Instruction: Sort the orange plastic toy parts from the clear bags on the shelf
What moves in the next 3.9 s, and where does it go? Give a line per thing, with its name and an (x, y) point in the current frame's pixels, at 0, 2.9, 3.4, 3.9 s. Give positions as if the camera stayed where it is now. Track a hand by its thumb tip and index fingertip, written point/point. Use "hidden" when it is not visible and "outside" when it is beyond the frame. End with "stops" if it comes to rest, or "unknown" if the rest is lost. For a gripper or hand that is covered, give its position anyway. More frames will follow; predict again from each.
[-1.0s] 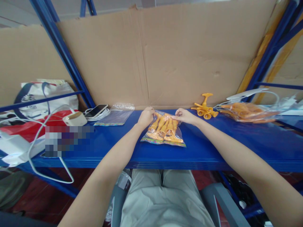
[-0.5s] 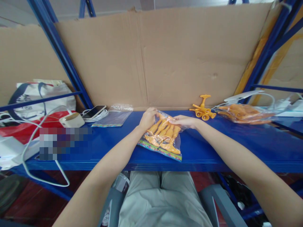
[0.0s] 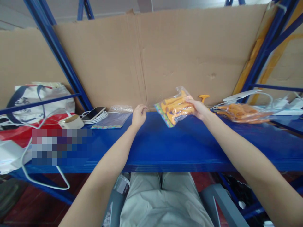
clear bag full of orange parts: (176, 108) (242, 108) stops
left hand: (143, 109)/(148, 109) (151, 115)/(155, 113) stops
right hand: (184, 101)/(182, 101) (237, 108)/(243, 104) (233, 105)/(240, 102) (233, 104)/(242, 101)

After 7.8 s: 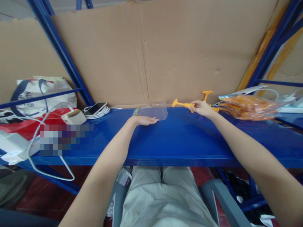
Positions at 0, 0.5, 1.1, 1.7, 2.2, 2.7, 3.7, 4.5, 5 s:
clear bag with colorful header: (151, 113) (154, 114) (155, 113) (155, 112) (160, 113) (162, 114) (163, 113) (164, 115) (158, 115)
orange plastic toy part: (185, 105) (183, 112) (176, 115) (176, 115) (176, 116) (165, 114) (151, 115) (154, 116) (149, 116)
left hand: (157, 122)/(159, 121) (158, 121)/(160, 121) (162, 118)/(164, 115) (169, 120)/(170, 117) (173, 121)/(178, 114) (146, 109)/(146, 108) (143, 107)/(145, 108) (152, 113)/(154, 115) (146, 113)/(149, 117)
right hand: (186, 108)/(188, 106) (186, 113)/(185, 110) (179, 116)/(180, 114) (178, 115)/(180, 113) (173, 119)/(174, 117) (170, 117)/(171, 115) (157, 119)/(156, 116) (188, 109)/(185, 109) (206, 110)/(204, 106)

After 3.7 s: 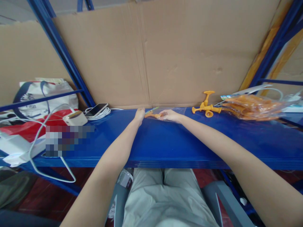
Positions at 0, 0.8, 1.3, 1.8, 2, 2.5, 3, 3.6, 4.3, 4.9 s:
clear bag with colorful header: (164, 114) (165, 116) (159, 115) (157, 114) (157, 115) (157, 114) (160, 115) (169, 118) stops
orange plastic toy part: (152, 115) (155, 116) (150, 117) (151, 117) (152, 117) (152, 117) (154, 118) (163, 120) stops
orange plastic toy part: (201, 109) (201, 109) (200, 110) (200, 109) (200, 109) (189, 108) (175, 115) (168, 115) (166, 114) (167, 113)
left hand: (144, 108)/(146, 109) (153, 113)/(156, 116) (147, 113)/(150, 117) (150, 113)/(150, 112) (150, 114)/(150, 114) (150, 114)/(150, 115) (153, 114)/(154, 115) (164, 117)/(164, 119) unknown
right hand: (158, 119)/(157, 117) (190, 109)/(186, 110) (207, 110)/(206, 106) unknown

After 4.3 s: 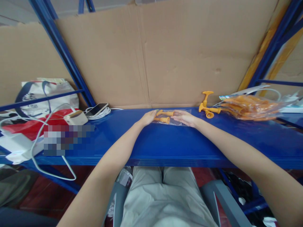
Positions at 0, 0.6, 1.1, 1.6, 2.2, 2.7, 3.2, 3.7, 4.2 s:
clear bag with colorful header: (168, 117) (169, 117) (167, 117) (160, 116) stops
orange plastic toy part: (161, 120) (161, 120) (159, 120) (152, 120) (151, 120) (152, 120) stops
orange plastic toy part: (165, 113) (165, 113) (164, 113) (157, 112) stops
orange plastic toy part: (206, 111) (206, 111) (206, 111) (204, 111) (194, 113) (189, 113) (188, 112) (187, 116) (188, 116)
right hand: (172, 117)/(169, 111) (170, 118)/(168, 117) (170, 122)/(165, 122) (202, 109)/(202, 107) (196, 115)/(192, 116) (189, 115)/(188, 114) (191, 113)/(188, 110) (192, 117)/(188, 116) (192, 117)/(192, 119)

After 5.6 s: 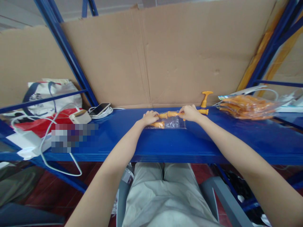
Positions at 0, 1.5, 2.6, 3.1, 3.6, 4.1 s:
orange plastic toy part: (174, 114) (173, 118) (170, 118) (164, 114) stops
left hand: (157, 118)/(159, 116) (154, 115)/(154, 115) (155, 112)/(156, 113) (155, 110)/(157, 112) (153, 109)/(157, 112) (157, 112)/(160, 115)
right hand: (180, 114)/(179, 115) (178, 118)/(176, 118) (177, 115)/(177, 116) (170, 115)/(170, 111) (172, 115)/(173, 113) (173, 117)/(172, 117)

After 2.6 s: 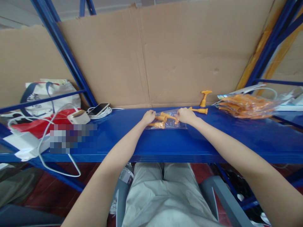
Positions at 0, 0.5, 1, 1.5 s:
orange plastic toy part: (169, 117) (163, 114) stops
right hand: (176, 115)/(177, 116) (169, 114)/(169, 111) (171, 115)/(172, 113) (172, 116)/(171, 116)

